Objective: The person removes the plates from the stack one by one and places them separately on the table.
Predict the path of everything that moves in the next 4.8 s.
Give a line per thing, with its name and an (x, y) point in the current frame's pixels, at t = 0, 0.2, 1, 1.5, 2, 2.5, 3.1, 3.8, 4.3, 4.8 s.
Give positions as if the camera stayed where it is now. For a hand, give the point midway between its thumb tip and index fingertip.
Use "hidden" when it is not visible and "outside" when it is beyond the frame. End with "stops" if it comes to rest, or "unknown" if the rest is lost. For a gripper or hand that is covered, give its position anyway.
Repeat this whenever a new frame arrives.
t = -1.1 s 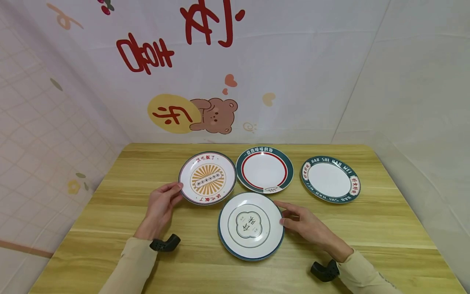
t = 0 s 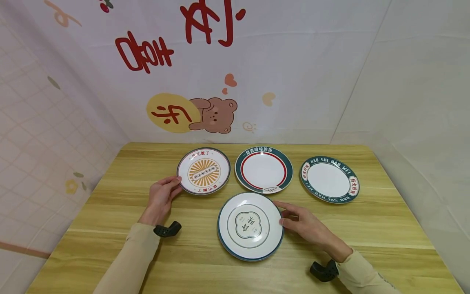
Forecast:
left hand: (179, 178) (179, 178) (182, 176) (182, 176) (182, 176) (181, 178) (176, 178) (181, 186) (195, 197) (205, 206)

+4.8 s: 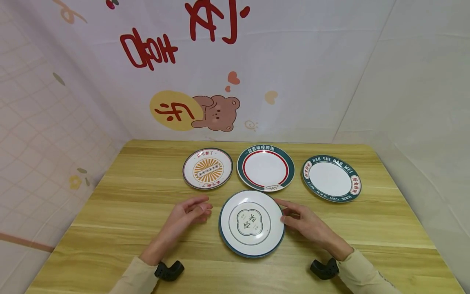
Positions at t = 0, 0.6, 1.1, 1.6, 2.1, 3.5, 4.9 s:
blue-rimmed white plate with flower outline: (251, 223) (251, 223) (251, 223) (251, 223) (250, 224) (245, 226) (236, 225)
left hand: (207, 203) (216, 217) (219, 219) (220, 220) (220, 220) (218, 221) (207, 221)

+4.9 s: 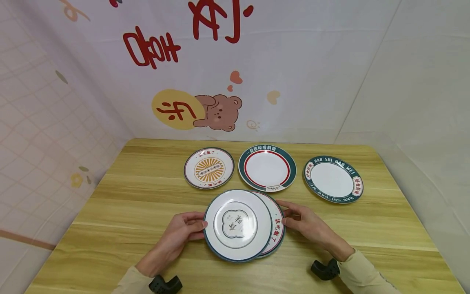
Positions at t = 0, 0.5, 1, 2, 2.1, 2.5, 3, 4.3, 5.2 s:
blue-rimmed white plate with flower outline: (237, 225) (231, 222) (221, 217) (199, 202) (197, 201) (190, 195) (182, 189) (161, 176) (156, 170)
left hand: (208, 221) (200, 218) (190, 213) (168, 200) (165, 199) (159, 196) (151, 192) (134, 187) (132, 184)

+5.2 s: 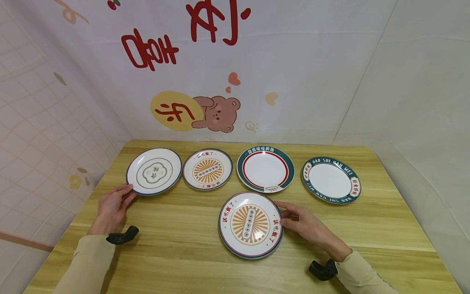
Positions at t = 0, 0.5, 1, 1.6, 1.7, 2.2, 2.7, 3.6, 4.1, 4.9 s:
left hand: (130, 185) (129, 187) (131, 186) (131, 187) (133, 188) (143, 188) (175, 195) (217, 215) (223, 220) (222, 220)

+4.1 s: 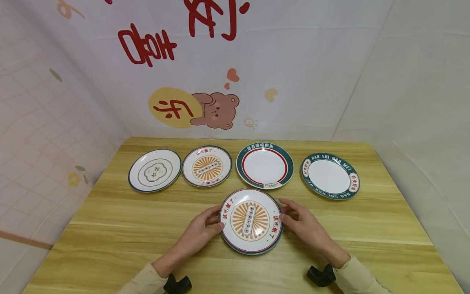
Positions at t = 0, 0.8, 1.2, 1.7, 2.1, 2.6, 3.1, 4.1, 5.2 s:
white plate with orange sunburst: (250, 220) (252, 221) (252, 221) (253, 222) (254, 223) (258, 223) (264, 226) (285, 226) (306, 229)
right hand: (280, 209) (280, 210) (280, 210) (279, 211) (281, 211) (285, 211) (292, 212) (316, 213) (335, 216)

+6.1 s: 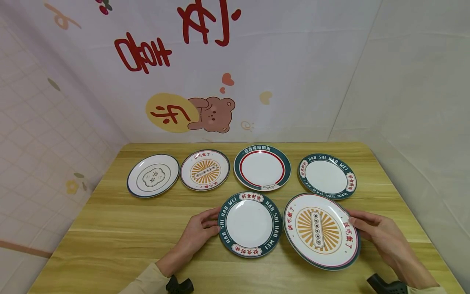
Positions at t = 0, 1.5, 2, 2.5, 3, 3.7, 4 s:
white plate with orange sunburst: (320, 231) (340, 238) (344, 239) stops
right hand: (347, 217) (366, 224) (372, 224) (373, 224) (373, 222) (376, 214) (369, 211)

